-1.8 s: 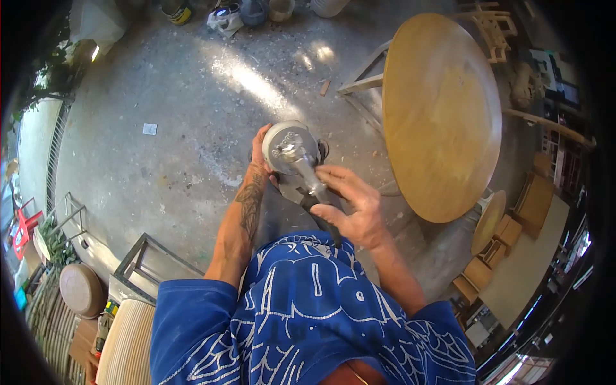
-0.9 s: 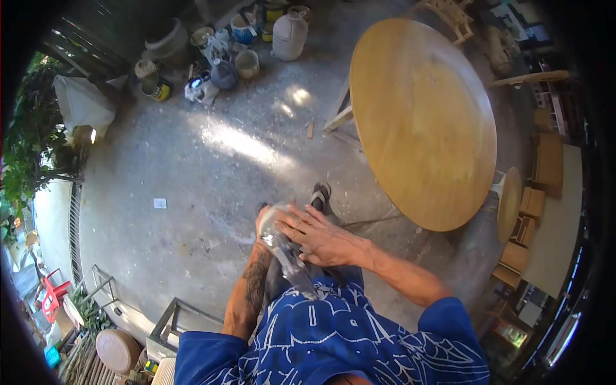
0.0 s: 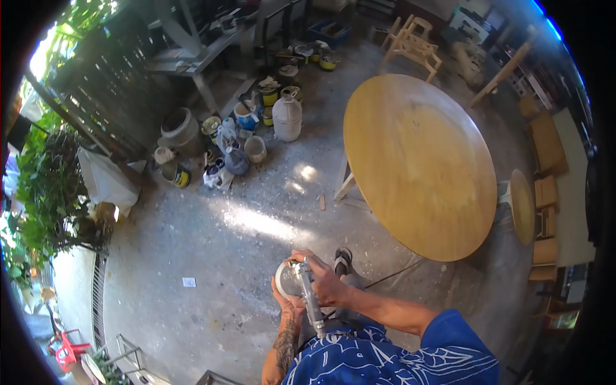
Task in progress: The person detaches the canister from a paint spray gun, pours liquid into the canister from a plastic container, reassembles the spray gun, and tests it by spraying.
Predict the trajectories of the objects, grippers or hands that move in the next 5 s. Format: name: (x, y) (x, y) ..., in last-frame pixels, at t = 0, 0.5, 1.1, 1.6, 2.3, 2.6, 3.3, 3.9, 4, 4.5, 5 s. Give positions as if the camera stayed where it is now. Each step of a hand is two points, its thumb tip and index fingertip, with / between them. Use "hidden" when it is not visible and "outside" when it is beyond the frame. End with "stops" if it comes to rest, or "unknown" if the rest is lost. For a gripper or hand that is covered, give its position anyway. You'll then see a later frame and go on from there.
metal paint spray gun with canister: (300, 286) (297, 276) (289, 259) (317, 264) (319, 310) (361, 351) outside outside outside outside outside
long dark air hose: (395, 274) (395, 274) (395, 274) (395, 274) (395, 274) (395, 274) (395, 274) (425, 322) (426, 329) (430, 338) (435, 343)
left hand: (276, 276)/(289, 265) (277, 277)/(285, 265) (274, 272)/(285, 260) (301, 262)/(316, 268) (316, 253)/(317, 254) (382, 306)/(369, 309) outside/(417, 375) outside outside outside outside
right hand: (299, 294)/(292, 266) (293, 292)/(292, 261) (300, 277)/(306, 262) (311, 273)/(318, 264) (310, 321)/(318, 310) (353, 358)/(362, 347) outside outside outside outside outside

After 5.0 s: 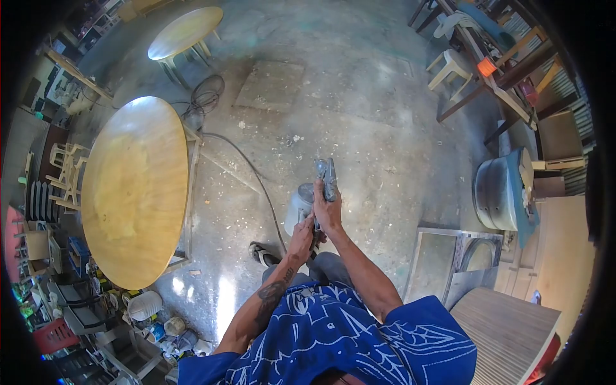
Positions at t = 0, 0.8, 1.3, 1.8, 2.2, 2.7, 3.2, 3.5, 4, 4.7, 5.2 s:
metal paint spray gun with canister: (318, 191) (410, 149) (411, 154) (347, 171) (334, 190) (318, 211) (316, 214) (313, 217) stops
long dark air hose: (258, 179) (249, 219) (352, 200) (271, 154) stops
left hand: (310, 214)/(322, 224) (255, 217)/(254, 215) (363, 220)/(362, 217) (249, 269)/(243, 260) (241, 266)/(239, 266) (240, 285)/(242, 283) (243, 283)/(246, 282) (246, 284)/(248, 283) (248, 286)/(251, 286) (250, 282)/(253, 283) (254, 267)/(255, 265)
right hand: (317, 183)/(316, 186) (455, 122)/(432, 126) (495, 123)/(447, 125) (351, 154)/(349, 170) (334, 171)/(335, 175) (317, 187)/(320, 197) (311, 189)/(314, 198) (308, 195)/(312, 198) (308, 200)/(313, 206) (309, 205)/(315, 207) (307, 207)/(314, 208)

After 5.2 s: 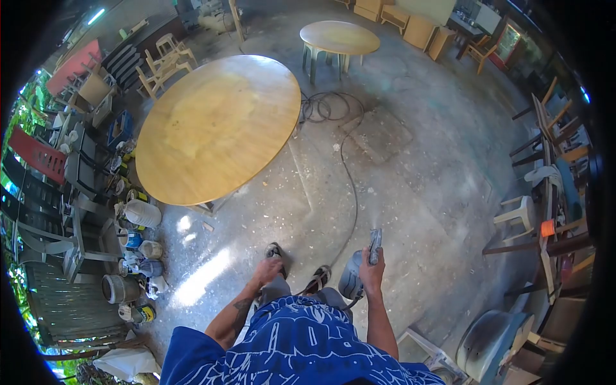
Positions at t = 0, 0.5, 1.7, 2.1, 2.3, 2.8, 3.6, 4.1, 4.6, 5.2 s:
metal paint spray gun with canister: (363, 264) (362, 270) (369, 265) (389, 261) (391, 262) (382, 280) (385, 276) (392, 272) (408, 274) (403, 270)
left hand: (281, 264)/(283, 263) (368, 259)/(382, 257) (379, 256)/(384, 254) (328, 256)/(332, 251) (329, 255)/(334, 250) (395, 262)/(407, 267) (396, 267)/(402, 264) (369, 250)/(372, 248) (246, 280)/(246, 280) (272, 261)/(273, 261)
right hand: (365, 249)/(368, 254) (362, 257)/(369, 248) (373, 253)/(375, 251) (402, 247)/(395, 257) (404, 247)/(395, 256) (380, 263)/(386, 257) (379, 264)/(385, 263) (404, 258)/(398, 260) (430, 264)/(419, 275) (419, 259)/(408, 270)

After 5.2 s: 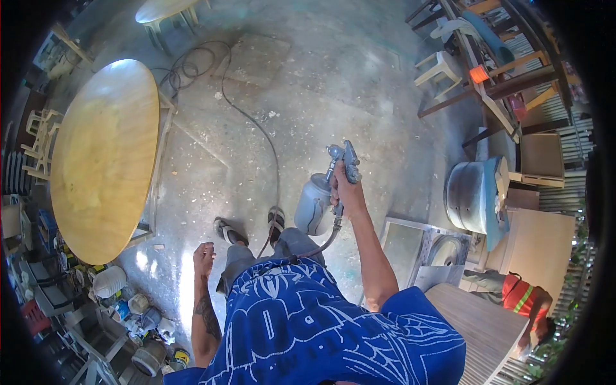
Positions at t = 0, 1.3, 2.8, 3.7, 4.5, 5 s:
metal paint spray gun with canister: (328, 183) (307, 207) (318, 185) hidden (312, 189) (309, 189)
left hand: (211, 245)/(213, 244) (316, 185)/(320, 178) (210, 267)/(211, 268) (216, 258)/(216, 257) stops
right hand: (339, 162)/(335, 179) (300, 194)/(301, 180) (329, 162)/(329, 180) unknown

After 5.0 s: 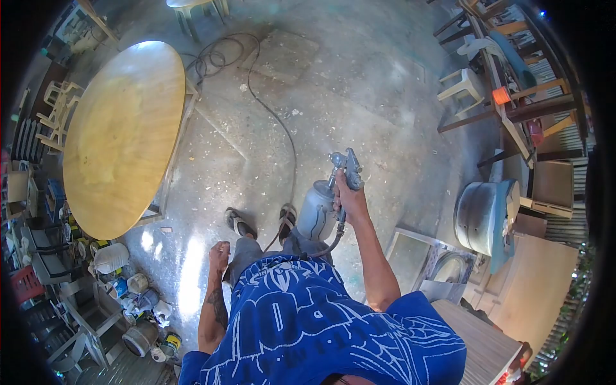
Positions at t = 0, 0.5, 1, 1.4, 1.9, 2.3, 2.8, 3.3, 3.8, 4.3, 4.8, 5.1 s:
metal paint spray gun with canister: (330, 189) (330, 190) (329, 190) (326, 190) (323, 189) (322, 188) (319, 184) (318, 181) (315, 180) (314, 181) (315, 177) (318, 177)
left hand: (228, 244)/(228, 243) (228, 240)/(228, 240) (232, 238)/(233, 236) (236, 232)/(237, 229) unknown
right hand: (338, 171)/(335, 183) (337, 172)/(336, 184) (338, 171)/(334, 185) (335, 171)/(332, 187) (330, 171)/(329, 187) (330, 170)/(329, 187) (326, 165)/(325, 181) (324, 163)/(322, 179) (322, 163)/(318, 175) (323, 160)/(321, 175) stops

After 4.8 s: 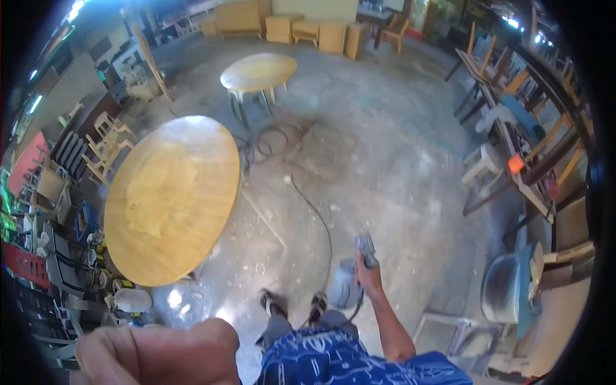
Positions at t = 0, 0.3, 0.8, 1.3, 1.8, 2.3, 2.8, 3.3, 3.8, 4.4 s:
right hand: (359, 254)/(357, 267) (358, 252)/(356, 263) (355, 252)/(354, 262) (352, 251)/(352, 262) (355, 253)/(352, 260) (352, 254)/(350, 261) (349, 258)/(347, 265) (346, 259)/(345, 267) stops

